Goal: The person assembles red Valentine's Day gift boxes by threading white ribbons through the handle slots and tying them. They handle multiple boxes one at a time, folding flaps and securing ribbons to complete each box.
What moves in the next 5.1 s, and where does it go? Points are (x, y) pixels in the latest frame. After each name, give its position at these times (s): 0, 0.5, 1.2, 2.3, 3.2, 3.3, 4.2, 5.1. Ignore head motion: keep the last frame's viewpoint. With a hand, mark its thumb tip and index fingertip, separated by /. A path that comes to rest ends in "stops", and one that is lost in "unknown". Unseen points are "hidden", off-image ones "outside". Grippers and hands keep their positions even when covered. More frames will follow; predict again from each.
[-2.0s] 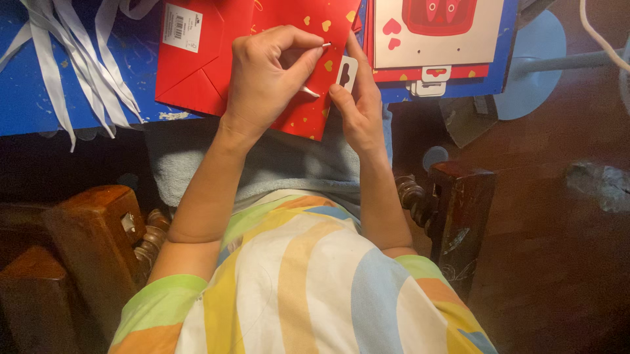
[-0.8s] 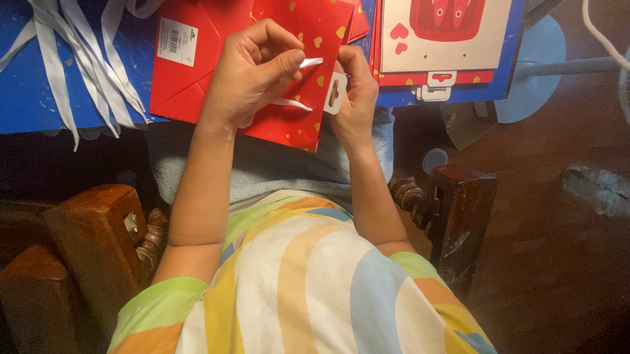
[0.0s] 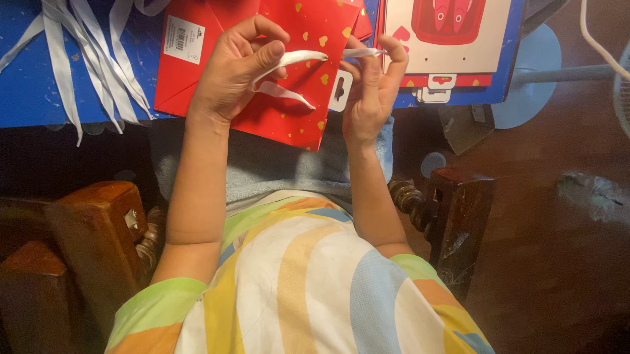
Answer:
white ribbon: (283, 63) (300, 54) (304, 48) (302, 72) (292, 43) (297, 44) (302, 52) (311, 61)
left hand: (280, 46)/(283, 38) (289, 46)/(299, 29) (297, 43)/(297, 27) (288, 81)/(284, 65) (270, 47)/(278, 41) (277, 50)/(287, 39) (281, 48)/(297, 38) (296, 60)/(307, 45)
right hand: (375, 63)/(380, 43) (332, 70)/(337, 38) (341, 59)/(337, 61) (379, 53)/(369, 41) (370, 56)/(356, 52) (375, 56)/(360, 54) (336, 61)/(331, 49) (338, 67)/(335, 47)

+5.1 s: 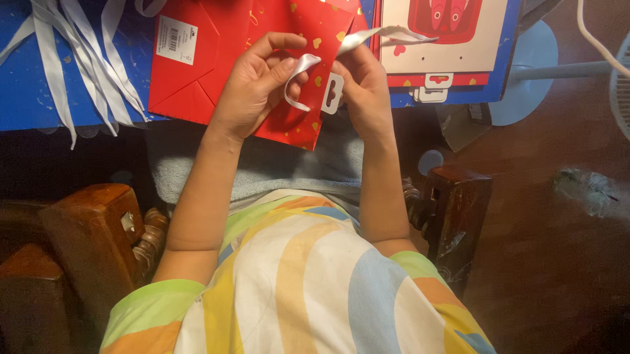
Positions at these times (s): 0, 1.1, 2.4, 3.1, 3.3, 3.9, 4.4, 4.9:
red Valentine's gift bag with gold hearts: (252, 59) (248, 60) (245, 71) (238, 102) (239, 104) (340, 34) (292, 54) (296, 51)
white ribbon: (307, 61) (349, 50) (302, 79) (248, 84) (273, 126) hidden hidden hidden
white ribbon: (148, 11) (148, 11) (148, 11) (148, 11) (148, 11) (148, 11) (190, 6) (294, 73)
left hand: (292, 60)/(303, 44) (300, 67)/(307, 47) (280, 107)/(289, 66) (223, 131)/(232, 110) (249, 166)/(261, 145) (124, 35)/(130, 31) (182, 19)/(174, 10) (283, 80)/(279, 71)
right hand: (334, 67)/(331, 46) (348, 54)/(346, 51) (313, 119)/(310, 111) (289, 200)/(320, 138) (298, 134)/(324, 92) (414, 81)/(418, 69) (378, 69)/(389, 43) (316, 116)/(303, 102)

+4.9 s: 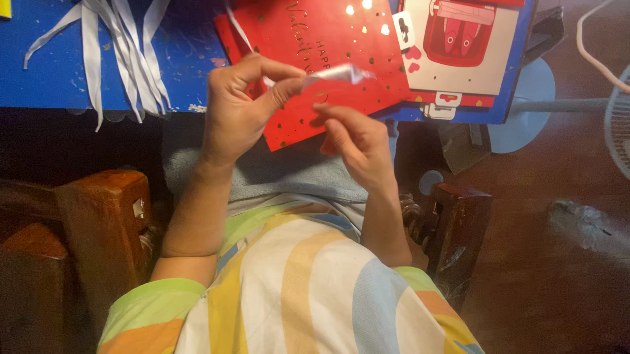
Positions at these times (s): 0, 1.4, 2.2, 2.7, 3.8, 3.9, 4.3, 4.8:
red Valentine's gift bag with gold hearts: (320, 59) (320, 59) (279, 54) (273, 54) (278, 62) stops
white ribbon: (320, 76) (391, 124) (359, 105) (335, 92) (318, 87) (315, 82) (323, 81) (326, 86)
left hand: (305, 84)/(301, 76) (264, 114)/(261, 100) (331, 98)/(325, 46) (318, 96)/(319, 75) (307, 85)/(304, 83) (301, 79)/(298, 76) (317, 92)/(321, 80) (319, 100)/(334, 84)
right hand: (329, 122)/(318, 108) (485, 111)/(474, 100) (377, 113)/(375, 103) (338, 97)/(340, 94) (337, 99)/(335, 87) stops

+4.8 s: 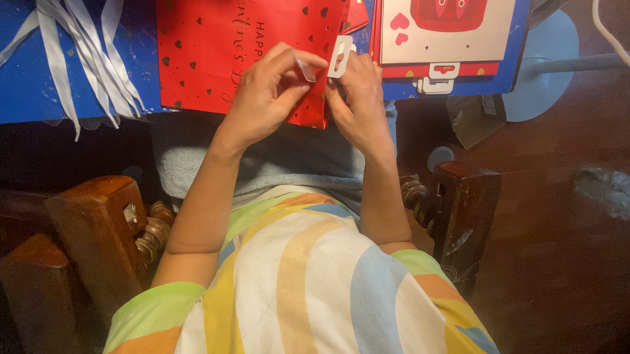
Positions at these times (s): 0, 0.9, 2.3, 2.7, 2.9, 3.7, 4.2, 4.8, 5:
white ribbon: (306, 70) (294, 59) (303, 59) (296, 79) (292, 73) (294, 59) (279, 52) (280, 48) (288, 48)
left hand: (304, 85)/(318, 67) (313, 71)/(301, 72) (295, 40)/(301, 53) (275, 69)/(280, 84) (282, 72)/(286, 54) (312, 78)/(305, 51) (297, 64)/(283, 46) (291, 60)/(292, 31) (311, 78)/(310, 66)
right hand: (326, 81)/(321, 67) (336, 86)/(333, 69) (330, 85)/(323, 68) (325, 87)/(318, 65) (323, 87)/(319, 62) (328, 84)/(321, 64) (323, 85)/(319, 61) (337, 73)/(326, 57) (330, 82)/(321, 63)

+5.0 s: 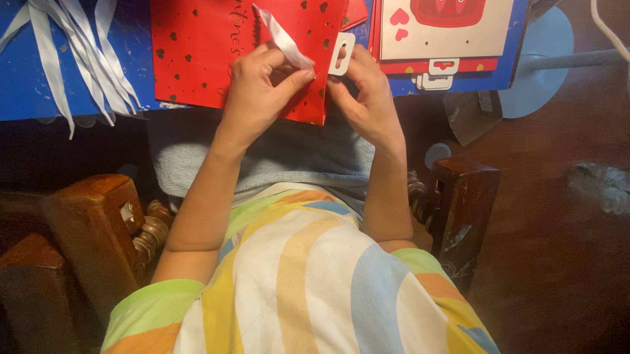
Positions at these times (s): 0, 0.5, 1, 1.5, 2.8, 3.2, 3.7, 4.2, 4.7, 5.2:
white ribbon: (286, 44) (278, 45) (278, 45) (272, 43) (267, 71) (308, 56) (307, 70) (303, 92) (279, 88) (264, 99)
left hand: (310, 74)/(308, 62) (303, 66)/(299, 62) (302, 62)/(300, 56) (285, 51)/(282, 49) (271, 45)/(267, 55) (310, 75)/(300, 71) (307, 90)/(306, 68) (296, 112)/(307, 92) (279, 110)/(275, 97) (282, 21)/(276, 36)
right hand: (329, 79)/(320, 59) (323, 88)/(321, 70) (333, 74)/(336, 67) (328, 75)/(331, 62) (321, 83)/(322, 68) (326, 85)/(322, 61) (329, 84)/(323, 59) (327, 85)/(324, 60) (328, 85)/(322, 62) (334, 81)/(328, 54)

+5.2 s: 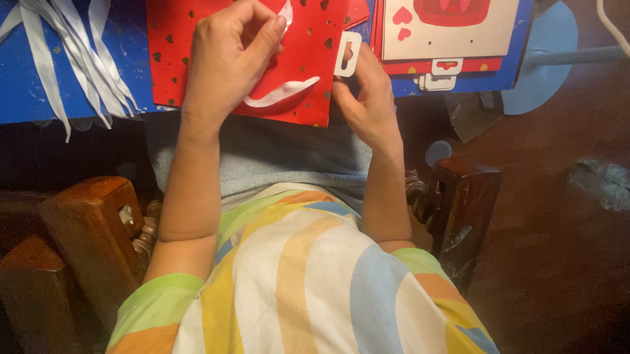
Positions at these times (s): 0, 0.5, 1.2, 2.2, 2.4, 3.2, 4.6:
white ribbon: (264, 99) (270, 100) (256, 112) (253, 105) (257, 104) (252, 99) (293, 40)
left hand: (282, 21)/(276, 35) (308, 22)/(302, 44) (304, 25)/(297, 34) (316, 8)/(315, 21) outside/(314, 25) outside/(296, 32) outside/(286, 26)
right hand: (335, 81)/(329, 53) (339, 66)/(348, 23) (333, 66)/(344, 23) (337, 71)/(346, 19) (341, 64)/(342, 25) (324, 42)/(333, 24) (400, 23)/(390, 21)

